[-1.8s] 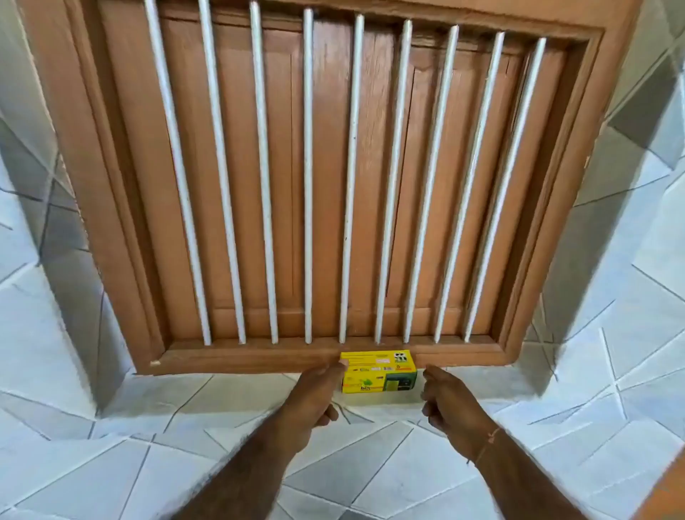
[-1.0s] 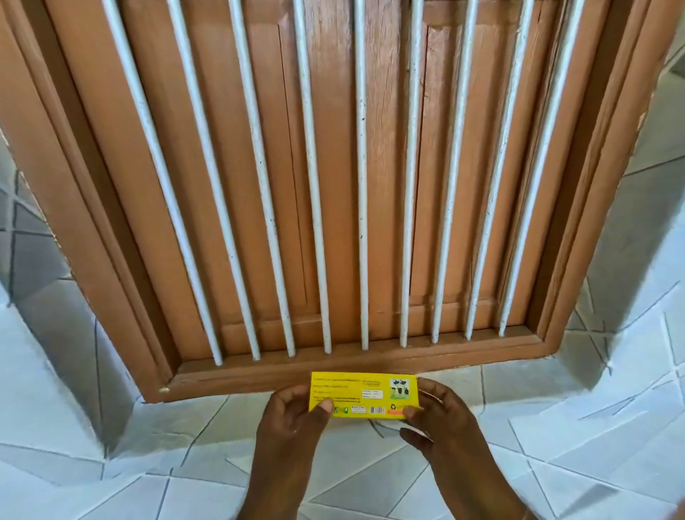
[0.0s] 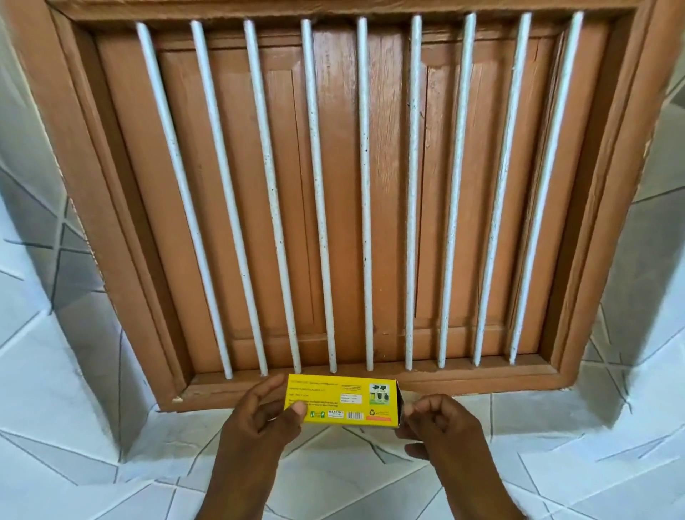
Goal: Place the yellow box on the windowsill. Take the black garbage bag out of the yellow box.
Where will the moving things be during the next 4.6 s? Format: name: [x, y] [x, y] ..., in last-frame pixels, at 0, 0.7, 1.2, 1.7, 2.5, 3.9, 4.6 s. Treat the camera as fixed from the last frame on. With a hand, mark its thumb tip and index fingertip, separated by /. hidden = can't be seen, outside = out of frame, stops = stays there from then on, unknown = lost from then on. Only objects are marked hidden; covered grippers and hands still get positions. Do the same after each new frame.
yellow cardboard box: [342, 401] [343, 411] [336, 405] [299, 409] [277, 423] stops
roll of black garbage bags: hidden hidden [391, 443] [449, 404] [386, 434] [394, 449] [401, 418]
black garbage bag: hidden hidden hidden hidden hidden [272, 473] [291, 450]
left hand: [313, 407]/[291, 380] [334, 418]/[324, 356] [363, 389]/[361, 333] [273, 399]/[270, 398] [388, 458]/[391, 433] [232, 362]/[221, 345] [292, 383]/[287, 404]
right hand: [404, 411]/[408, 423] [408, 398]/[385, 402] [388, 420]/[371, 424] [481, 409]/[481, 388] [394, 415]/[410, 378] [362, 448]/[355, 403] [375, 415]/[371, 400]

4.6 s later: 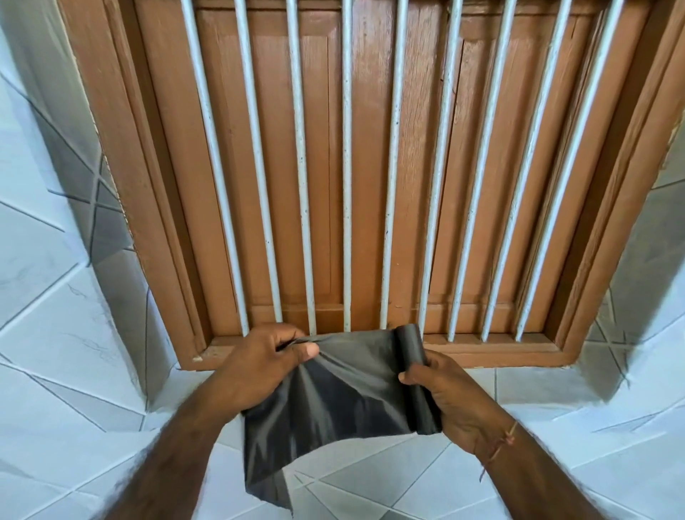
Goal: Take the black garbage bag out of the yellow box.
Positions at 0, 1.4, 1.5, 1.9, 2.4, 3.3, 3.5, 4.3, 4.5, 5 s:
roll of black garbage bags: [417, 380] [417, 364] [417, 369] [420, 377] [426, 381] [433, 377] [436, 378] [469, 347] [467, 347] [431, 334]
black garbage bag: [316, 402] [346, 413] [338, 413] [323, 411] [325, 409] [347, 421] [354, 422] [337, 400] [316, 444] [324, 448]
left hand: [319, 341]/[314, 360] [362, 338]/[362, 351] [360, 339]/[360, 354] [344, 340]/[340, 358] [327, 334]/[332, 351] [366, 352]/[370, 368] [367, 341]/[371, 364] [316, 325]/[327, 325] [329, 363]/[330, 366] [349, 386]/[349, 385]
right hand: [394, 376]/[389, 363] [383, 350]/[382, 330] [381, 358]/[384, 339] [388, 344]/[380, 341] [395, 335]/[386, 335] [393, 335]/[395, 336] [394, 338]/[398, 336] [464, 303]/[472, 312] [480, 296]/[468, 305] [442, 319]/[437, 298]

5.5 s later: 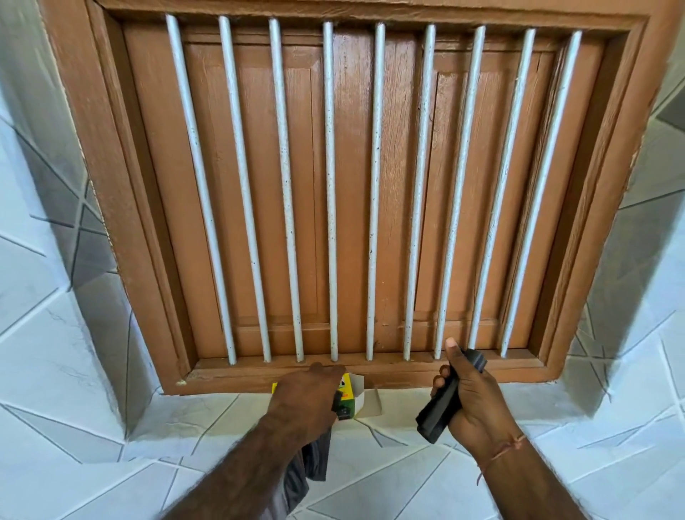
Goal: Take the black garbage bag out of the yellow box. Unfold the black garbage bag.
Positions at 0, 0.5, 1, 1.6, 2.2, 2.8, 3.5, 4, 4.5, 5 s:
yellow cardboard box: [340, 395] [375, 396] [353, 388] [348, 381] [348, 374] [356, 380] [364, 377] [394, 392] [400, 393] [400, 393]
roll of black garbage bags: [449, 397] [433, 361] [400, 370] [364, 379] hidden hidden hidden hidden hidden hidden
black garbage bag: [307, 463] [332, 471] [336, 464] [345, 455] [340, 451] [353, 447] [360, 451] [289, 440] [284, 430] [276, 435]
left hand: [339, 410]/[345, 362] [365, 431]/[381, 371] [370, 414]/[360, 346] [372, 411]/[365, 354] [367, 399]/[353, 329] [378, 393]/[363, 331] [386, 396]/[367, 339] [279, 344]/[286, 365] [255, 308]/[273, 316] [253, 328]/[251, 319]
right hand: [443, 341]/[445, 351] [442, 338]/[449, 331] [397, 351]/[407, 336] [373, 372]/[398, 363] [363, 377]/[371, 359] [376, 375]/[377, 367] [376, 381]/[372, 376] [426, 378]/[432, 381] outside/[263, 490] [243, 515]/[254, 497]

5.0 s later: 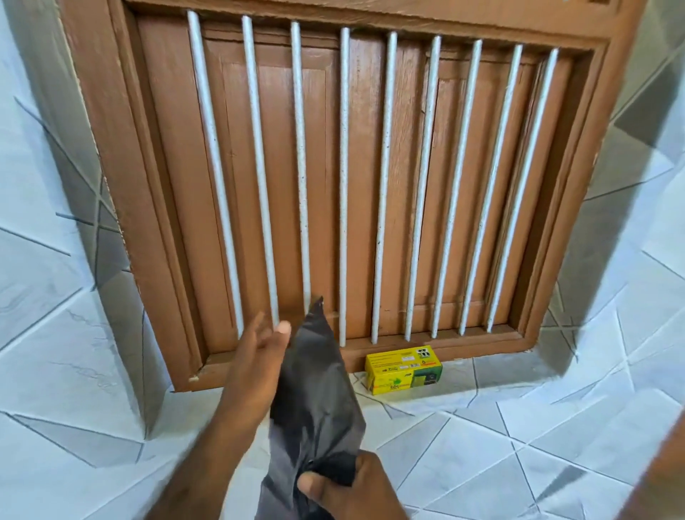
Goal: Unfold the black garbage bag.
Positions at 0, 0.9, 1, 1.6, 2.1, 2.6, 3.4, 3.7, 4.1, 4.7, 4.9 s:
black garbage bag: [312, 413] outside outside hidden hidden hidden hidden hidden hidden hidden hidden
left hand: [293, 315]/[277, 309] outside outside unknown
right hand: [296, 484]/[298, 469] outside outside unknown

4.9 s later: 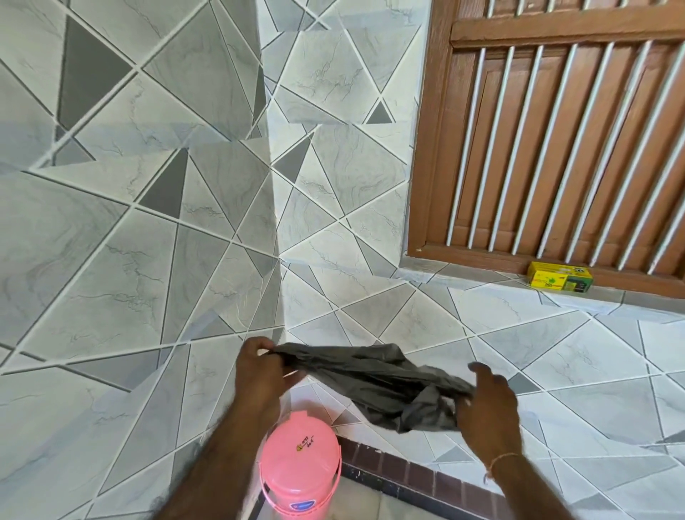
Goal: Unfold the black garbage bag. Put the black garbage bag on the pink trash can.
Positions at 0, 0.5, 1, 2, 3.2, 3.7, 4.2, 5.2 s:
black garbage bag: [380, 384] [354, 423] [384, 417] [354, 397] [347, 282] [334, 485] [313, 463] [297, 382]
left hand: [274, 370]/[277, 350] [303, 351]/[327, 349] [304, 389]/[309, 385] [257, 385]/[259, 378] [234, 330]/[230, 316] [239, 469]/[235, 447] [239, 424]/[240, 426] [221, 412]/[215, 388]
right hand: [462, 407]/[465, 377] [388, 376]/[381, 356] [467, 359]/[472, 349] [441, 380]/[442, 360] [462, 302]/[459, 296] [413, 437]/[419, 437] [394, 421]/[398, 411] [365, 375]/[368, 374]

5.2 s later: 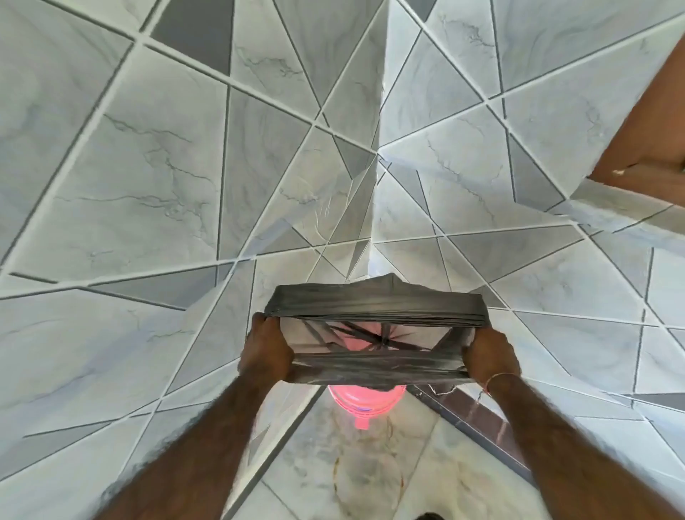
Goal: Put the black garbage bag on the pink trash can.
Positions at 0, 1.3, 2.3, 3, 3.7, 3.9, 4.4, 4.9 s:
black garbage bag: [377, 335] [337, 380] [374, 343] [369, 366] [369, 377] [368, 383] [370, 376] [370, 373]
left hand: [283, 350]/[279, 318] [285, 389]/[279, 380] [350, 343]/[344, 335] [360, 376]/[360, 362] [354, 386]/[344, 377] [337, 396]/[333, 383] [334, 371]/[329, 363] [332, 367]/[328, 369]
right hand: [470, 348]/[473, 345] [394, 379]/[392, 377] [401, 353]/[400, 354] [373, 393]/[374, 368] [408, 397]/[408, 380] [408, 410]/[412, 391] [411, 396]/[420, 369] [409, 353]/[411, 354]

